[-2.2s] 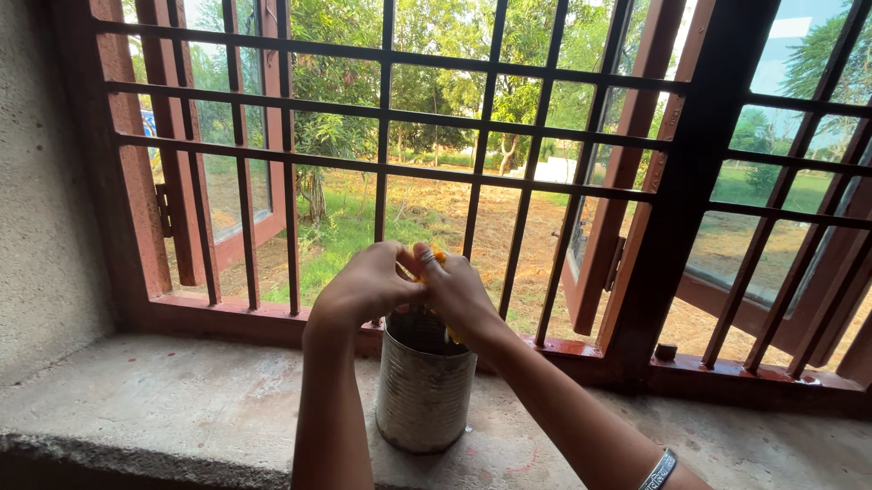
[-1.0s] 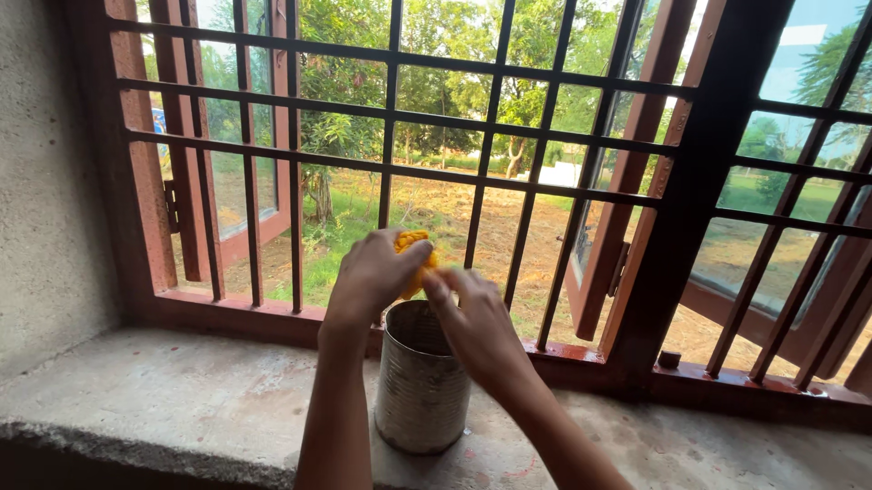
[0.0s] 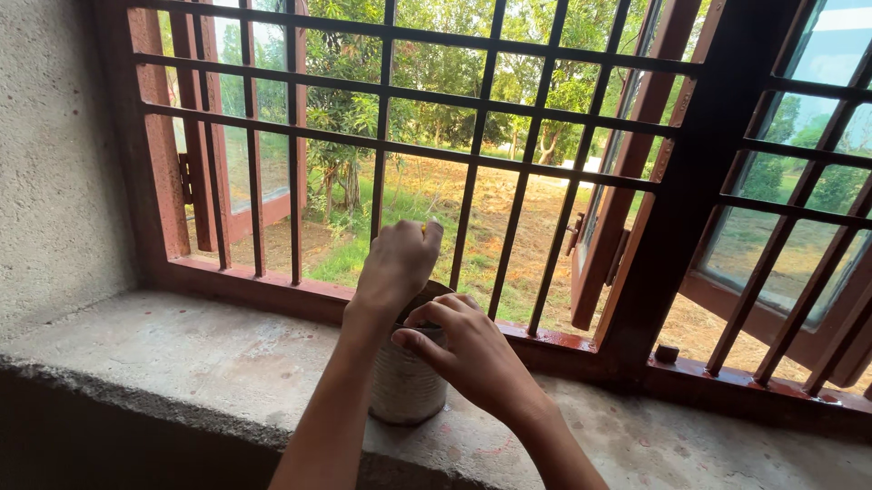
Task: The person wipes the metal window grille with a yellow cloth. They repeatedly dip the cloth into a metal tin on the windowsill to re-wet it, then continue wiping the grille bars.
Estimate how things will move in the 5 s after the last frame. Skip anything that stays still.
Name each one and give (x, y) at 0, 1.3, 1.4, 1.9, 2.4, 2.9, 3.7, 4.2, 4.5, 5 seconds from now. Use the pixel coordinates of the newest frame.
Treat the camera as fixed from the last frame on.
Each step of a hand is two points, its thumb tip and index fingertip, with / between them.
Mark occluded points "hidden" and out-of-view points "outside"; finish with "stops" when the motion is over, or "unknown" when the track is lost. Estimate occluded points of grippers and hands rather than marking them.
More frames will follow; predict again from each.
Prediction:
yellow cloth: hidden (641, 302) (626, 296) (437, 219) (454, 237) (457, 228) (458, 278) (499, 258) (461, 233) (437, 250)
ribbed metal tin: (407, 365) (600, 400) (598, 397) (603, 389) stops
left hand: (437, 217)/(425, 262) (668, 314)/(638, 307) (663, 292)/(626, 290) (432, 206)/(406, 192) (462, 240)/(456, 223) (469, 236)/(458, 226) (468, 279)/(453, 276) (499, 202)/(531, 255) (450, 186)/(498, 220) (413, 233)/(460, 258)
right hand: (393, 340)/(413, 329) (615, 370)/(642, 386) (608, 369)/(641, 387) (544, 302)/(567, 311) (542, 305)/(563, 313) (524, 315)/(544, 326) (528, 312)/(540, 306) (492, 286)/(505, 237) (467, 230)/(472, 216) (447, 242)/(450, 233)

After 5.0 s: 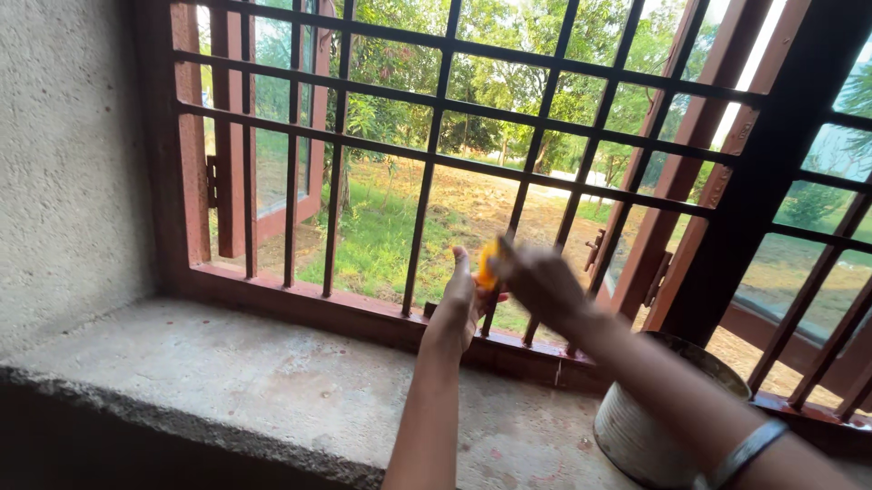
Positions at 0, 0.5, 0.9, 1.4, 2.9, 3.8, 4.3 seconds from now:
yellow cloth: (488, 265) (503, 195) (575, 178) (477, 169) (500, 187) (575, 200) (525, 161)
left hand: (459, 247)/(504, 274) (481, 255)/(509, 275) (512, 266)/(511, 269) (503, 269)/(506, 268) (517, 264)/(502, 251) (573, 215)/(565, 173) (509, 174)/(525, 162)
right hand: (499, 258)/(503, 248) (518, 207)/(524, 207) (568, 191)/(575, 180) (489, 171)/(486, 161) (508, 179)/(516, 168) (606, 163)/(634, 144) (603, 168)/(655, 163)

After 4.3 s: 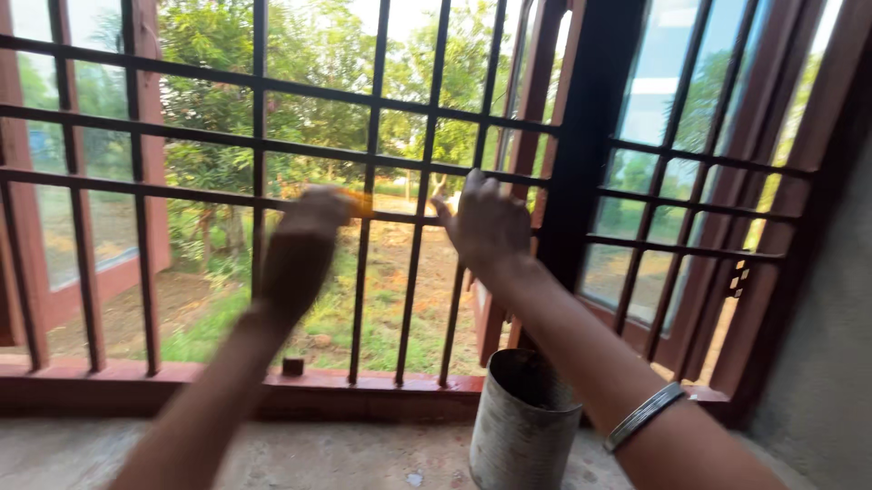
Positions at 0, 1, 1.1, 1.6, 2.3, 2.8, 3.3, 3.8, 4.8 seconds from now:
yellow cloth: (350, 204) (373, 213) (381, 208) (386, 210) (358, 216) (254, 159) (255, 156) (254, 174) (255, 186)
left hand: (335, 218)/(349, 206) (365, 211)/(373, 211) (357, 215)/(366, 207) (367, 204)/(379, 199) (332, 216)/(346, 205) (257, 154)/(228, 148) (270, 152)/(249, 162) (263, 183)/(249, 171) (272, 187)/(252, 185)
right hand: (431, 202)/(476, 192) (451, 255)/(496, 252) (448, 252)/(491, 243) (453, 242)/(484, 251) stops

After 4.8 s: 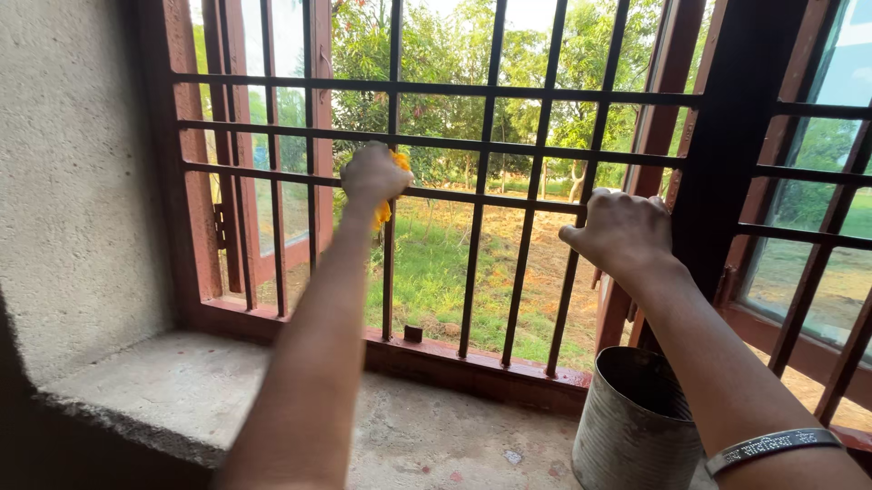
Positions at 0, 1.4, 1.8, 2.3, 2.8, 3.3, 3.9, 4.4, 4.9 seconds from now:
yellow cloth: (392, 177) (389, 182) (446, 186) (474, 189) (482, 197) (536, 193) (556, 148) (609, 159) (584, 164)
left hand: (405, 178)/(390, 177) (394, 183)/(378, 175) (453, 184)/(439, 185) (476, 183)/(463, 169) (483, 196)/(474, 177) (552, 134)/(544, 156) (505, 172)/(483, 151) (493, 189)/(476, 148) (494, 186)/(475, 145)
right hand: (563, 235)/(600, 239) (564, 235)/(598, 230) (566, 234)/(602, 231) (565, 235)/(603, 226) (564, 236)/(602, 225) (578, 192)/(558, 197) (562, 144)/(554, 132) (601, 164)/(609, 156) (596, 166)/(611, 147)

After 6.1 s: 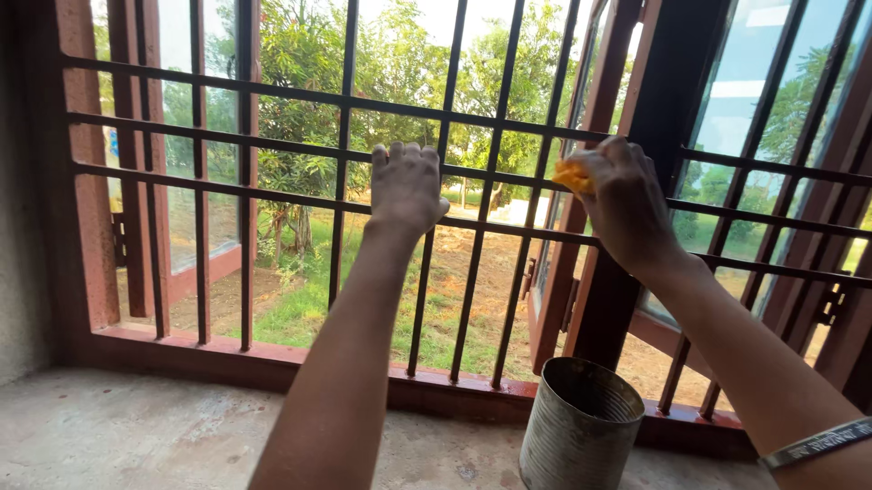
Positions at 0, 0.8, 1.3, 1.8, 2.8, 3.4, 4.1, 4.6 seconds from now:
yellow cloth: (572, 176) (582, 196) (487, 181) (607, 249) (617, 189) (651, 151) (628, 196) (622, 197)
left hand: (444, 206)/(425, 160) (453, 208)/(427, 160) (450, 209)/(426, 167) (545, 195)/(541, 180) (551, 177)/(551, 154) (534, 189)/(549, 177) (531, 190)/(546, 174) (535, 197)/(547, 175)
right hand: (572, 187)/(569, 166) (585, 204)/(585, 188) (499, 184)/(494, 161) (617, 267)/(596, 238) (615, 181)/(611, 166) (663, 145)/(659, 139) (623, 198)/(641, 178) (604, 201)/(613, 200)

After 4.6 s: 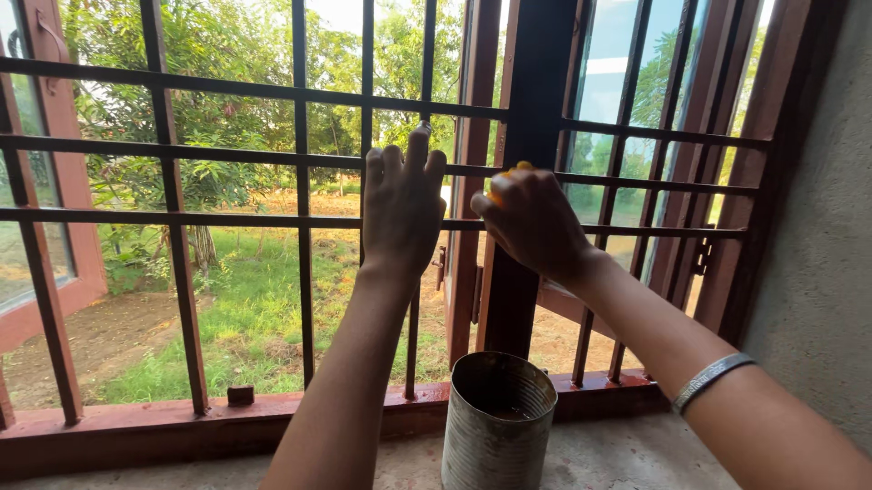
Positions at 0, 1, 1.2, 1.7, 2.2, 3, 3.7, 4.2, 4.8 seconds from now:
yellow cloth: (507, 181) (512, 196) (542, 44) (504, 173) (278, 146) (298, 151) (218, 151) (223, 154) (188, 162)
left hand: (420, 189)/(427, 163) (416, 176)/(423, 167) (414, 178)/(425, 166) (484, 212)/(471, 124) (267, 163)/(262, 130) (293, 154)/(283, 139) (200, 148)/(196, 146) (222, 157)/(198, 149) (177, 148)/(177, 148)
right hand: (490, 186)/(499, 185) (508, 226)/(498, 193) (519, 102)/(521, 51) (515, 140)/(507, 125) (391, 165)/(410, 147) (406, 196)/(409, 163) (401, 197)/(408, 166) stops

